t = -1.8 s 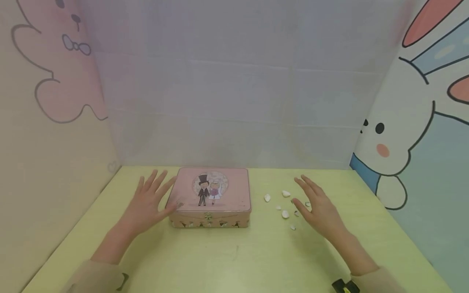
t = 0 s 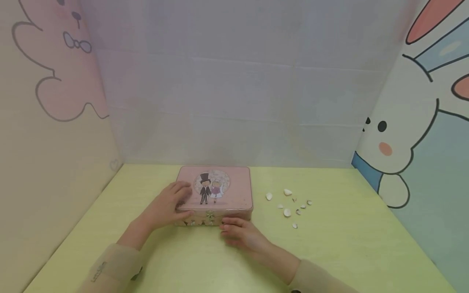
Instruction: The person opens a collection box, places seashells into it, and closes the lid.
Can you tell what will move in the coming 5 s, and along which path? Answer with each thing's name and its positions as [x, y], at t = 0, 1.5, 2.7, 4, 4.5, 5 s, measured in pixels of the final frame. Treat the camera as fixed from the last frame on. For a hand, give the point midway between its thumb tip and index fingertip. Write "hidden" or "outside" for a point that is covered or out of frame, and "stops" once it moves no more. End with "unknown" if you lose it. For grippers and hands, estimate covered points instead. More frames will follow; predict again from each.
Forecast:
left hand: [192, 201] [191, 202] [191, 203] [196, 203] [201, 205] [202, 203]
right hand: [222, 225] [207, 221] [210, 226] [254, 216] [251, 210] [247, 210]

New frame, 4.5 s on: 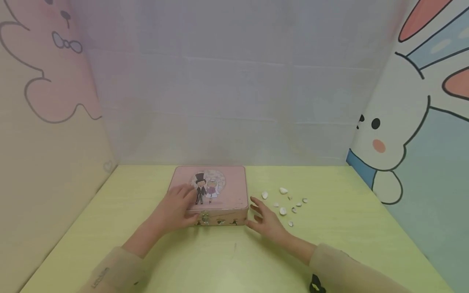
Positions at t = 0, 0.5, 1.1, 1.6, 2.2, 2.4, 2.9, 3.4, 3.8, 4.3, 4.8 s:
left hand: [196, 205] [198, 203] [197, 202] [196, 202] [195, 199] [194, 196] [191, 192] [186, 179] [182, 170] [173, 159] [166, 150]

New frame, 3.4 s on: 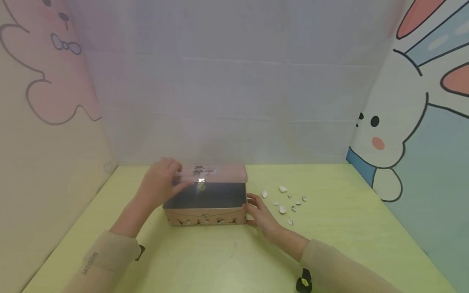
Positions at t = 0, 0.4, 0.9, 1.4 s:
left hand: [185, 178] [181, 169] [172, 158] [165, 149]
right hand: [243, 200] [245, 202] [247, 206] [249, 211]

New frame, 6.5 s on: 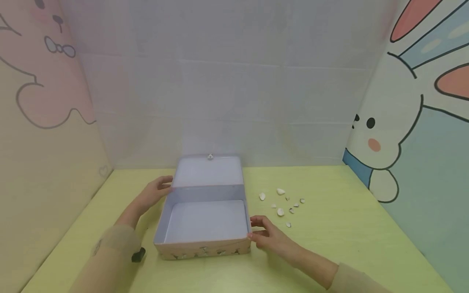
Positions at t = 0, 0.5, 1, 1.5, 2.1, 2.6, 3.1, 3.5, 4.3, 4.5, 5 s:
small white seashell: [289, 225] [289, 225] [289, 225] [289, 225] [289, 225] [289, 225] [289, 225] [289, 226] [281, 221] [276, 217] [260, 211]
right hand: [248, 227] [261, 219] [277, 212] [284, 214] [285, 221] [285, 224] [287, 226] [288, 226] [281, 221] [275, 218] [259, 212]

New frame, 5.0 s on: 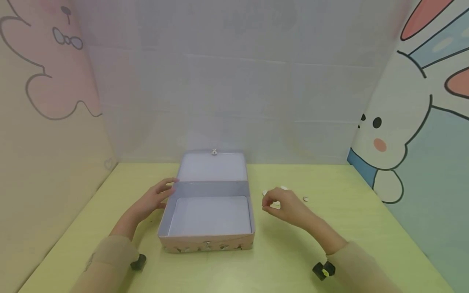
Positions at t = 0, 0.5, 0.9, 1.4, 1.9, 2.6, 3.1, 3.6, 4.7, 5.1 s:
small white seashell: [263, 208] [245, 205] [236, 203] [238, 207] stops
large round white seashell: [284, 209] [284, 209] [284, 209] [284, 209] [284, 209] [284, 209] [284, 209] [284, 210] [277, 207] [267, 204]
right hand: [263, 208] [244, 205] [236, 202] [236, 200] [257, 193] [278, 199] [282, 207] [281, 212] [274, 208] [264, 206]

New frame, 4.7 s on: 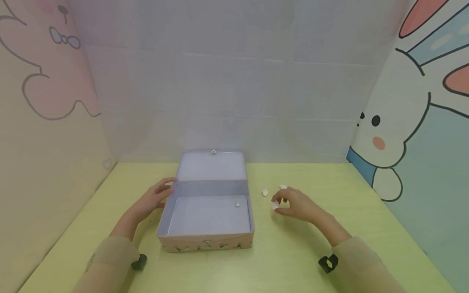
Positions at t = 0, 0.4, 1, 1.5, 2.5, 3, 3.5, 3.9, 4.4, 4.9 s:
large round white seashell: [276, 206] [266, 203] [249, 204] [242, 206] stops
right hand: [273, 207] [263, 204] [247, 205] [239, 208] [250, 202] [273, 201] [290, 202] [294, 203] [292, 206] [290, 208]

